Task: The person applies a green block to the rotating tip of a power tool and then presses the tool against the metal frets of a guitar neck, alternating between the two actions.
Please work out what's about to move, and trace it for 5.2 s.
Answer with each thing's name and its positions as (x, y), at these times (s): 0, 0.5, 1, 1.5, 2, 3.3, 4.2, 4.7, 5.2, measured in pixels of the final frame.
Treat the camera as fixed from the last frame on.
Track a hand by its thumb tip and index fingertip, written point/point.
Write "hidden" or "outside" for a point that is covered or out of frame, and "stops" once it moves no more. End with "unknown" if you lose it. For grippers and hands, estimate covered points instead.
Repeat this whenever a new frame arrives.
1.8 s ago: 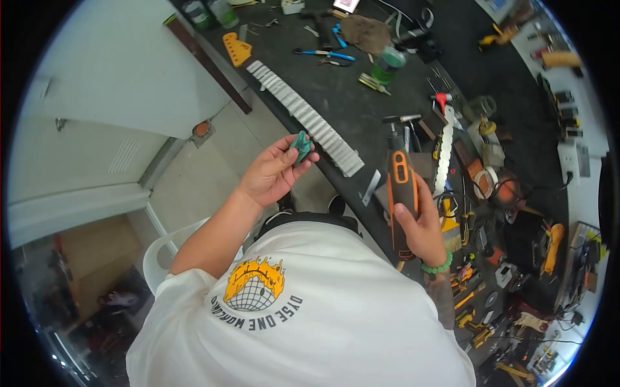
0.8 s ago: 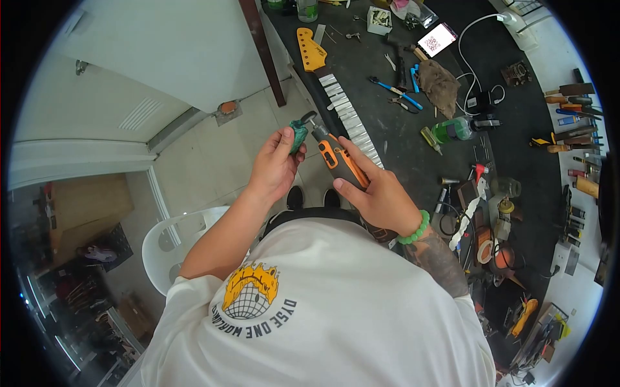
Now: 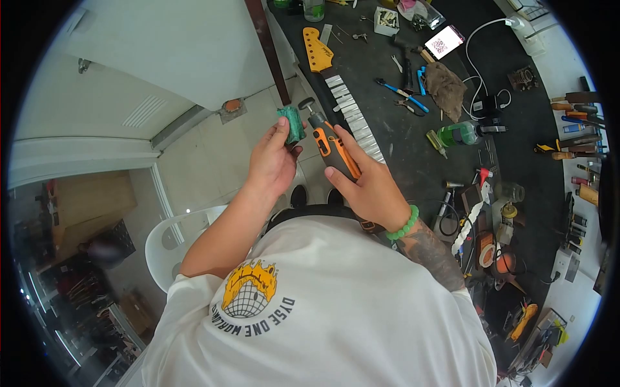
green polishing compound block: (292, 125) (288, 130) (280, 127) (272, 130) (268, 133) stops
orange and gray rotary tool: (335, 155) (330, 158) (333, 157) (326, 155) (319, 162) (316, 167) (319, 174) stops
left hand: (279, 114)/(294, 116) (283, 120)/(292, 121) (269, 121)/(284, 119) (260, 122)/(275, 123) (257, 126)/(272, 125) (256, 123)/(270, 122) (258, 128)/(273, 127) stops
right hand: (329, 170)/(339, 126) (324, 175)/(332, 129) (330, 174)/(334, 128) (323, 174)/(327, 131) (315, 177)/(317, 134) (313, 183)/(317, 140) (315, 191)/(322, 144) stops

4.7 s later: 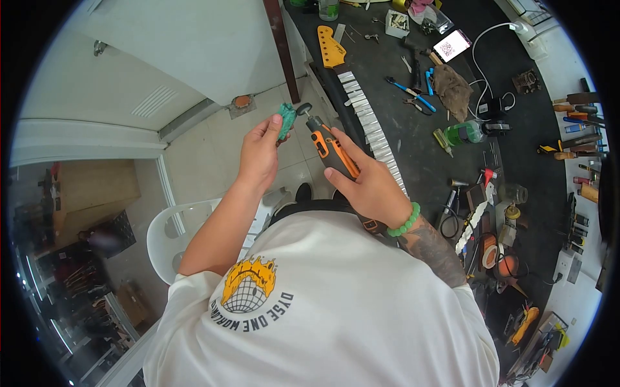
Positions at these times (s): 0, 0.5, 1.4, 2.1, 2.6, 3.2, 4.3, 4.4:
green polishing compound block: (286, 120) (285, 117) (249, 126) (252, 149) (253, 145) hidden (255, 143) (255, 143)
orange and gray rotary tool: (334, 155) (332, 153) (366, 122) (369, 97) (367, 96) (360, 98) stops
left hand: (276, 111)/(289, 113) (274, 109)/(289, 112) (239, 120)/(253, 121) (244, 142)/(251, 146) (245, 138)/(253, 142) unknown
right hand: (331, 171)/(337, 128) (327, 169)/(335, 126) (354, 129)/(369, 107) (363, 101)/(370, 82) (362, 101)/(369, 81) (357, 104)/(363, 84) stops

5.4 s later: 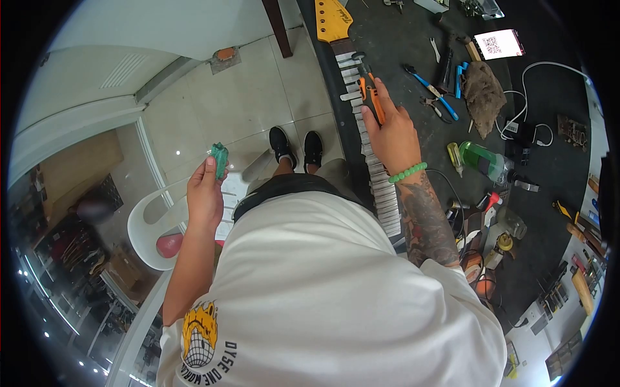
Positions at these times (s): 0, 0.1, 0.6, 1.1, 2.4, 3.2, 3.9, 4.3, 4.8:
green polishing compound block: (219, 160) (219, 160) (219, 161) (217, 160) (219, 159) (219, 156) (242, 118) (244, 110) (248, 104)
orange and gray rotary tool: (373, 101) (373, 101) (371, 101) (376, 100) (372, 100) (382, 97) (324, 140) (305, 139) (309, 136)
right hand: (365, 108)/(379, 78) (366, 109)/(380, 77) (365, 110)/(377, 77) (368, 108)/(382, 77) (365, 109)/(378, 77) (374, 105)/(387, 74) (320, 156)/(324, 110) (300, 153)/(300, 115) (303, 149)/(305, 111)

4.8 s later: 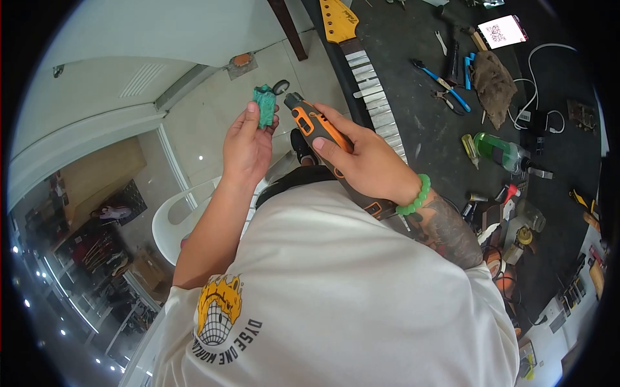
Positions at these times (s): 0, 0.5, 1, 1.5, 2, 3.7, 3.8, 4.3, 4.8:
green polishing compound block: (264, 104) (264, 113) (269, 122) (266, 125) hidden hidden hidden (260, 127) (269, 121)
orange and gray rotary tool: (322, 131) (390, 111) (390, 111) (374, 116) hidden (389, 109) (385, 112) (376, 115) (382, 120)
left hand: (248, 100)/(267, 98) (249, 106)/(265, 106) (255, 115)/(270, 116) (253, 118)/(268, 118) unknown
right hand: (317, 142)/(317, 108) (382, 119)/(392, 86) (385, 121)/(395, 90) (370, 127)/(377, 94) unknown

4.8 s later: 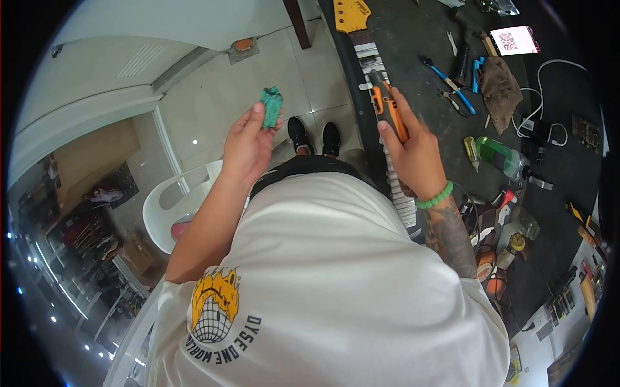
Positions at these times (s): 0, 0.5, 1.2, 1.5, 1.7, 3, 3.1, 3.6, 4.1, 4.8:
green polishing compound block: (271, 106) (279, 95) (283, 97) (273, 104) (267, 108) hidden hidden (262, 111) (261, 111) (266, 119)
orange and gray rotary tool: (389, 114) (337, 127) (348, 126) (402, 109) (400, 107) (396, 108) (396, 108) (390, 108) (379, 111) (391, 126)
left hand: (255, 100)/(272, 100) (262, 87)/(282, 88) (267, 88)/(284, 89) unknown
right hand: (384, 122)/(396, 87) (335, 145)/(337, 103) (344, 143)/(351, 102) (393, 116)/(406, 83) (393, 114)/(406, 84) (390, 116)/(403, 85) (388, 117)/(401, 86) (382, 119)/(394, 87) (373, 122)/(384, 89) (384, 132)/(401, 98)

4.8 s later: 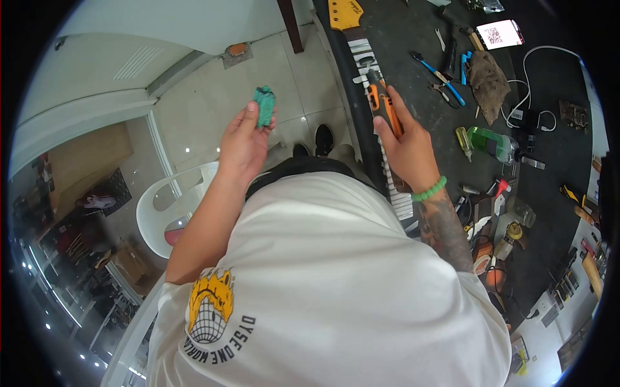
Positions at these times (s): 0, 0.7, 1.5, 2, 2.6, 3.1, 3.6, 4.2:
green polishing compound block: (264, 106) (250, 162) (252, 159) (268, 142) (263, 147) stops
orange and gray rotary tool: (386, 110) (293, 209) (395, 127) (393, 113) (384, 114) (380, 115) (391, 112) (390, 112)
left hand: (249, 100)/(265, 100) (234, 157)/(254, 152) (240, 155)/(255, 151) (257, 135)/(270, 135) (251, 141)/(265, 141) stops
right hand: (380, 117)/(394, 84) (287, 226)/(296, 182) (385, 134)/(402, 105) (385, 121)/(398, 91) (379, 124)/(389, 93) (377, 124)/(386, 93) (383, 119)/(394, 88) (382, 121)/(394, 91)

